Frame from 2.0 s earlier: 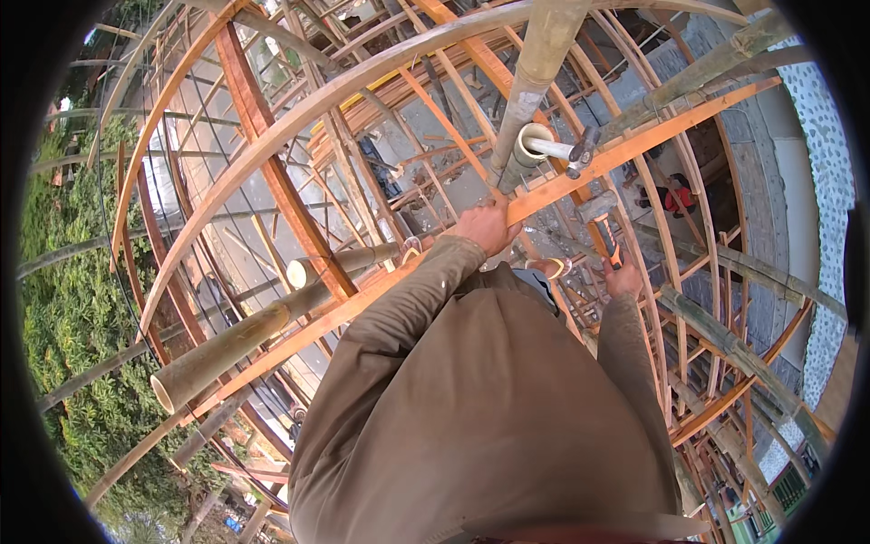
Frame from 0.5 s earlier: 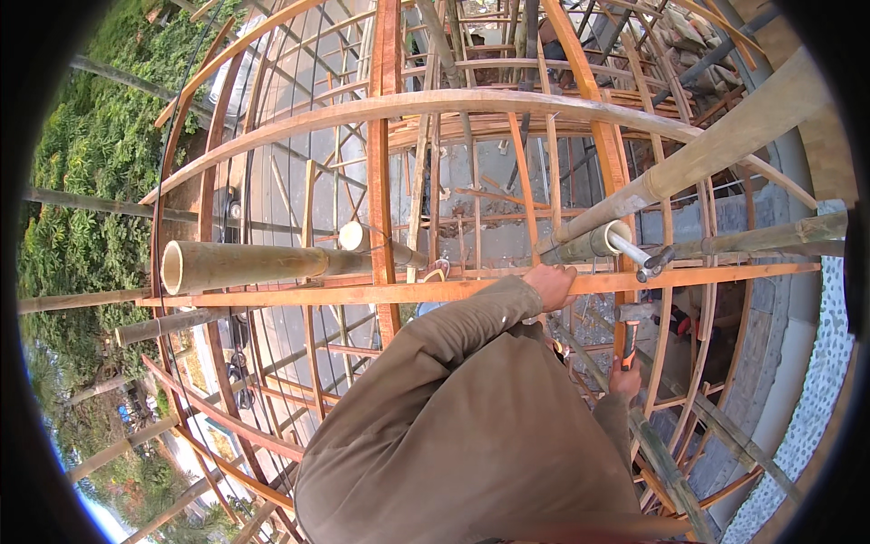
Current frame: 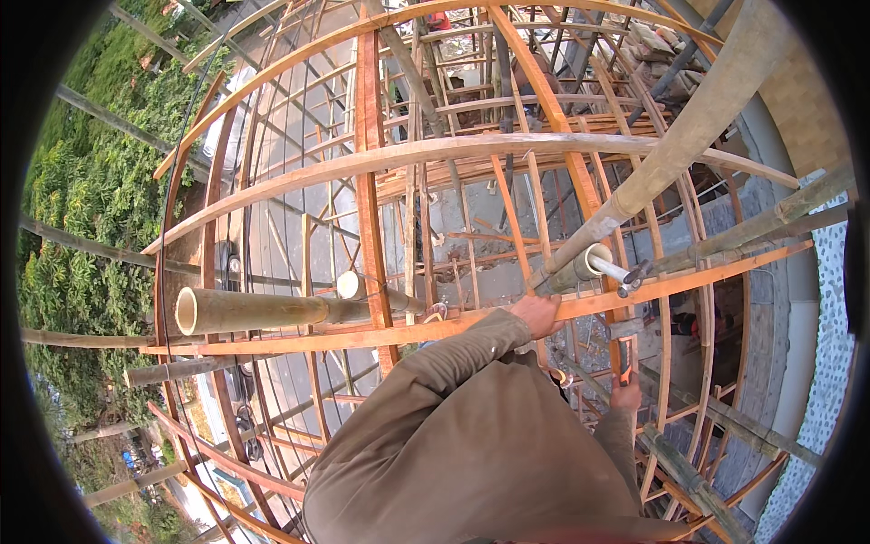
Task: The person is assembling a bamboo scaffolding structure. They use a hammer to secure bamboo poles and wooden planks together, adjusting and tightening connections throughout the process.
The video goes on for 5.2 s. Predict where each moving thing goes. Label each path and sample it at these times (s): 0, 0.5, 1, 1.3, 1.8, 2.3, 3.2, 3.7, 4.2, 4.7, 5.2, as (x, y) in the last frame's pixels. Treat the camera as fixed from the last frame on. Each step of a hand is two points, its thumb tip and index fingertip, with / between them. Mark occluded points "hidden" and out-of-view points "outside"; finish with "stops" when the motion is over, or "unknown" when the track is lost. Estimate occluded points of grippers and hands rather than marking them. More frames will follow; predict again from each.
small sledgehammer with orange and black handle: (625, 356) (628, 354) (625, 355) (624, 354) (622, 355) (619, 356) (619, 356) (619, 355) (611, 351) stops
left hand: (564, 322)/(552, 303) (563, 322)/(552, 303) (564, 323)/(552, 304) (565, 322)/(551, 304) (560, 323)/(548, 304) (561, 322)/(547, 303) (561, 321)/(545, 302) (561, 321)/(544, 303) (545, 308)/(536, 285) stops

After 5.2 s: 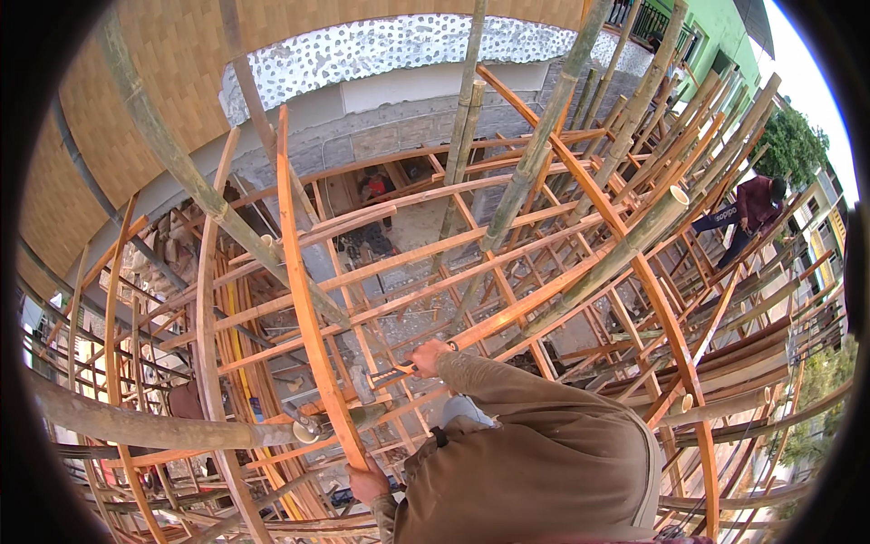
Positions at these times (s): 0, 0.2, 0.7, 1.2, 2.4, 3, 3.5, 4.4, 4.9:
right hand: (417, 376)/(413, 360) (417, 376)/(416, 362) (421, 372)/(416, 356) (419, 375)/(412, 352) (409, 382)/(398, 363) (403, 383)/(390, 360) stops

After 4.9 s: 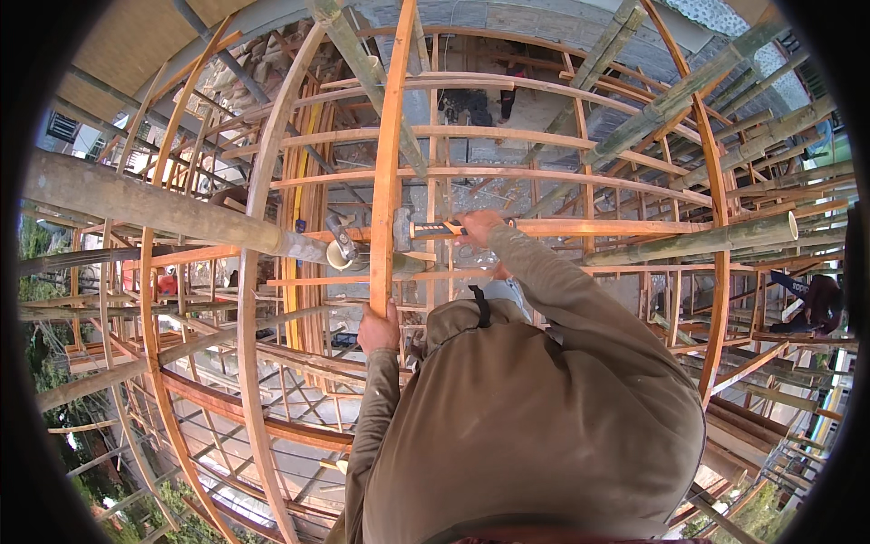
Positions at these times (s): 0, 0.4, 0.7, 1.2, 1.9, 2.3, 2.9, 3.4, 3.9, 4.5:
small sledgehammer with orange and black handle: (434, 230) (451, 228) stops
left hand: (392, 301)/(371, 310) (385, 303)/(361, 309) (387, 303)/(363, 309) (383, 310)/(354, 309) (382, 310)/(355, 315) (384, 306)/(363, 315) (383, 307)/(361, 316) (386, 306)/(363, 315) (387, 306)/(367, 315) (392, 306)/(373, 318)
right hand: (455, 246)/(456, 221) (551, 178)/(566, 158) (743, 175)/(761, 174) (787, 208)/(802, 221) (793, 206)/(799, 219) (795, 211)/(802, 214) (794, 212)/(800, 214) (793, 211)/(799, 215) (794, 211)/(799, 217) (483, 313)/(486, 306)

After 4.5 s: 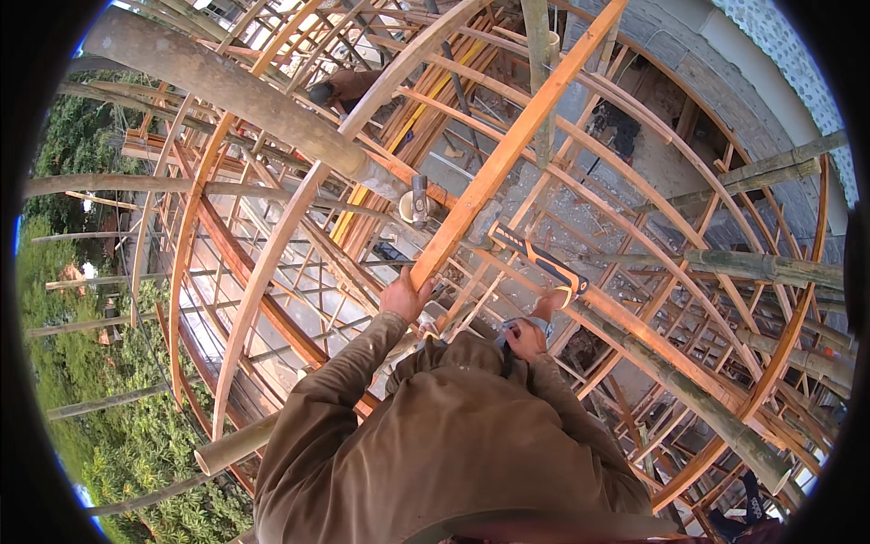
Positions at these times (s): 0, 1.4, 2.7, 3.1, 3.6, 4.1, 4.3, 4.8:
left hand: (433, 280)/(410, 277) (430, 295)/(407, 285) (446, 277)/(428, 267) (446, 278)/(428, 272) stops
right hand: (507, 334)/(514, 329) (509, 345)/(514, 345) (629, 271)/(634, 271) (621, 270)/(631, 274) stops

